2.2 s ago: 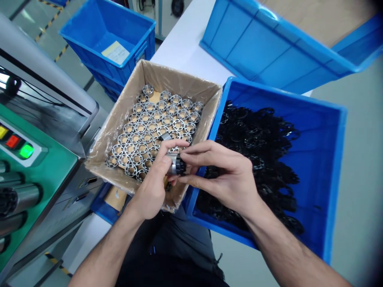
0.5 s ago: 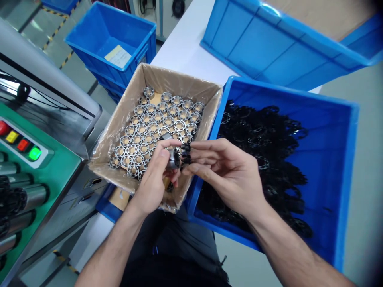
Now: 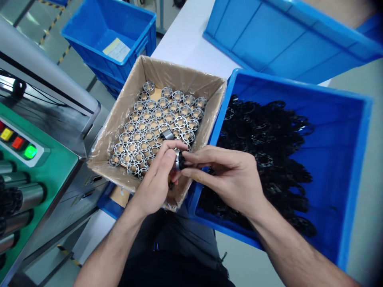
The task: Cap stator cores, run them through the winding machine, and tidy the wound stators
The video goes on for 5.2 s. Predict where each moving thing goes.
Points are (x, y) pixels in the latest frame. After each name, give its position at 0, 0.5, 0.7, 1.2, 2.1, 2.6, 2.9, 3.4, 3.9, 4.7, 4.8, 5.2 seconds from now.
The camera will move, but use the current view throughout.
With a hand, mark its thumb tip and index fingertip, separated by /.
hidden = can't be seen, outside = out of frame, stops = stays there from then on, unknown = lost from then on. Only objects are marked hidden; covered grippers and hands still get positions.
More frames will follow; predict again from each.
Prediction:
steel stator core: (177, 159) (160, 102) (160, 86) stops
steel stator core: hidden hidden hidden (159, 170) (168, 166) (172, 169) (178, 165) (176, 166) (158, 160) (177, 163) (179, 164) (182, 164)
black plastic stator cap: (182, 159) (157, 103) (157, 85) stops
bunch of black plastic caps: hidden hidden hidden (221, 188) (216, 162) (212, 158) (212, 158) (204, 165) (225, 169) (205, 170) (204, 171) (209, 171)
left hand: (174, 148)/(186, 152) (170, 151)/(166, 137) (155, 175)/(160, 171) (160, 172)/(162, 168) (194, 167)/(186, 165) (200, 176)/(185, 170) (170, 149)/(187, 149) (168, 149)/(190, 152) (161, 138)/(170, 153) (172, 147)/(183, 154) (174, 149)/(186, 152) (178, 153)/(193, 153)
right hand: (178, 174)/(183, 162) (216, 174)/(217, 170) (204, 203)/(204, 189) (220, 190)/(208, 184) (202, 164)/(210, 166) (187, 162)/(190, 153) (186, 159)/(185, 155) (185, 163)/(177, 162) (206, 167)/(203, 166) (192, 157)/(184, 148) (192, 158)/(187, 155) (192, 160)/(186, 160)

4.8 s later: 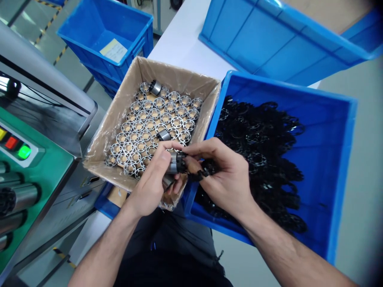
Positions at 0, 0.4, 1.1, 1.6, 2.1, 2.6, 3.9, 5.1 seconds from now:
steel stator core: (173, 163) (176, 163) (162, 124) stops
steel stator core: (168, 181) (171, 182) (172, 138) (173, 158) (172, 158) (181, 165) (180, 162) (177, 160)
bunch of black plastic caps: (197, 170) (202, 170) (230, 163) (219, 167) (214, 169) (217, 167) hidden hidden
left hand: (168, 148)/(181, 151) (172, 152)/(187, 152) (173, 127)/(175, 130) (162, 143)/(177, 149) (168, 155)/(183, 150) (184, 152)/(191, 161) (176, 149)/(186, 150) (191, 160)/(189, 146)
right hand: (186, 158)/(181, 154) (186, 159)/(179, 159) (190, 169)/(206, 163) (181, 173)/(185, 146) (175, 173)/(181, 156) (191, 162)/(191, 163) (187, 157)/(181, 153) (185, 158)/(182, 157)

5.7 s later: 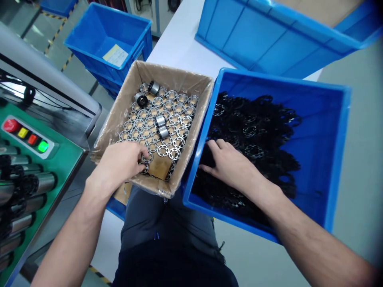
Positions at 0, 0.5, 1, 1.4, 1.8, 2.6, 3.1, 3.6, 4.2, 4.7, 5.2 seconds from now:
steel stator core: hidden (150, 160) (173, 141) (158, 155) (168, 155) (165, 157) (167, 157) (156, 157) (167, 151) (170, 152) (163, 152)
steel stator core: hidden hidden (166, 160) (165, 165) (165, 171) (162, 173) (164, 173) (164, 172) (163, 171) (167, 166) (170, 161)
bunch of black plastic caps: hidden (208, 155) (226, 137) (181, 142) (183, 149) (180, 153) (180, 152) (182, 148) (199, 157) (207, 154) hidden
left hand: (141, 161)/(146, 156) (145, 164)/(151, 161) (172, 133)/(175, 141) (186, 158)/(169, 152) (160, 143)/(172, 146) (158, 140)/(176, 131) (162, 142)/(177, 135) (171, 148)/(167, 144) (161, 140)/(174, 142) (174, 153)/(178, 150) (173, 151)/(169, 147)
right hand: (203, 165)/(205, 148) (199, 161)/(199, 156) (213, 143)/(220, 132) (177, 140)/(177, 140) (175, 153)/(175, 146) (168, 158)/(170, 152) (168, 156)/(171, 149) (182, 149)/(186, 143) (170, 165)/(173, 150) (182, 159)/(185, 151) (212, 186)/(206, 181)

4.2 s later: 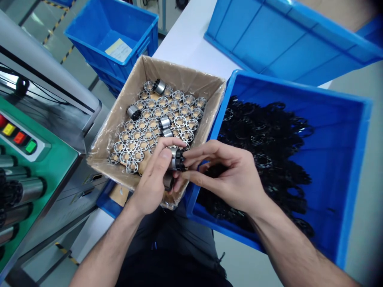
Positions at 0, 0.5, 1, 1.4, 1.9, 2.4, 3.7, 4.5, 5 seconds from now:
steel stator core: (174, 159) (176, 159) (169, 158) hidden hidden hidden hidden hidden (155, 177)
steel stator core: (168, 182) (173, 176) (177, 170) (180, 165) (176, 163) (183, 168) (179, 161) (175, 166) (145, 161)
bunch of black plastic caps: (212, 170) (222, 167) hidden hidden hidden hidden hidden hidden hidden
black plastic stator cap: hidden hidden (218, 191) (220, 178) (184, 164) (189, 170) (188, 162) (182, 167) hidden
left hand: (168, 146)/(181, 148) (182, 162)/(184, 157) (180, 159)/(175, 153) (175, 148)/(191, 167) (172, 153)/(186, 153) (181, 157)/(196, 159) (171, 146)/(188, 157) (170, 150)/(193, 150) (152, 163)/(155, 155)
right hand: (177, 175)/(182, 159) (191, 169)/(195, 161) (216, 195)/(210, 189) (215, 182)/(214, 162) (181, 177)/(183, 158) (184, 184)/(186, 167) (193, 159)/(190, 152) (190, 163)/(186, 165) (193, 149)/(185, 135)

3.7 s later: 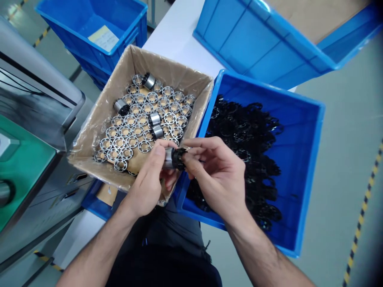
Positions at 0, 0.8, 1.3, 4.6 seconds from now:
steel stator core: (170, 158) (166, 163) (135, 158) hidden
black plastic stator cap: (179, 159) (173, 164) hidden hidden
left hand: (162, 143)/(178, 153) (161, 146)/(184, 147) (142, 160)/(145, 152) outside
right hand: (183, 155)/(181, 148) (181, 159)/(177, 162) (183, 145)/(175, 131) unknown

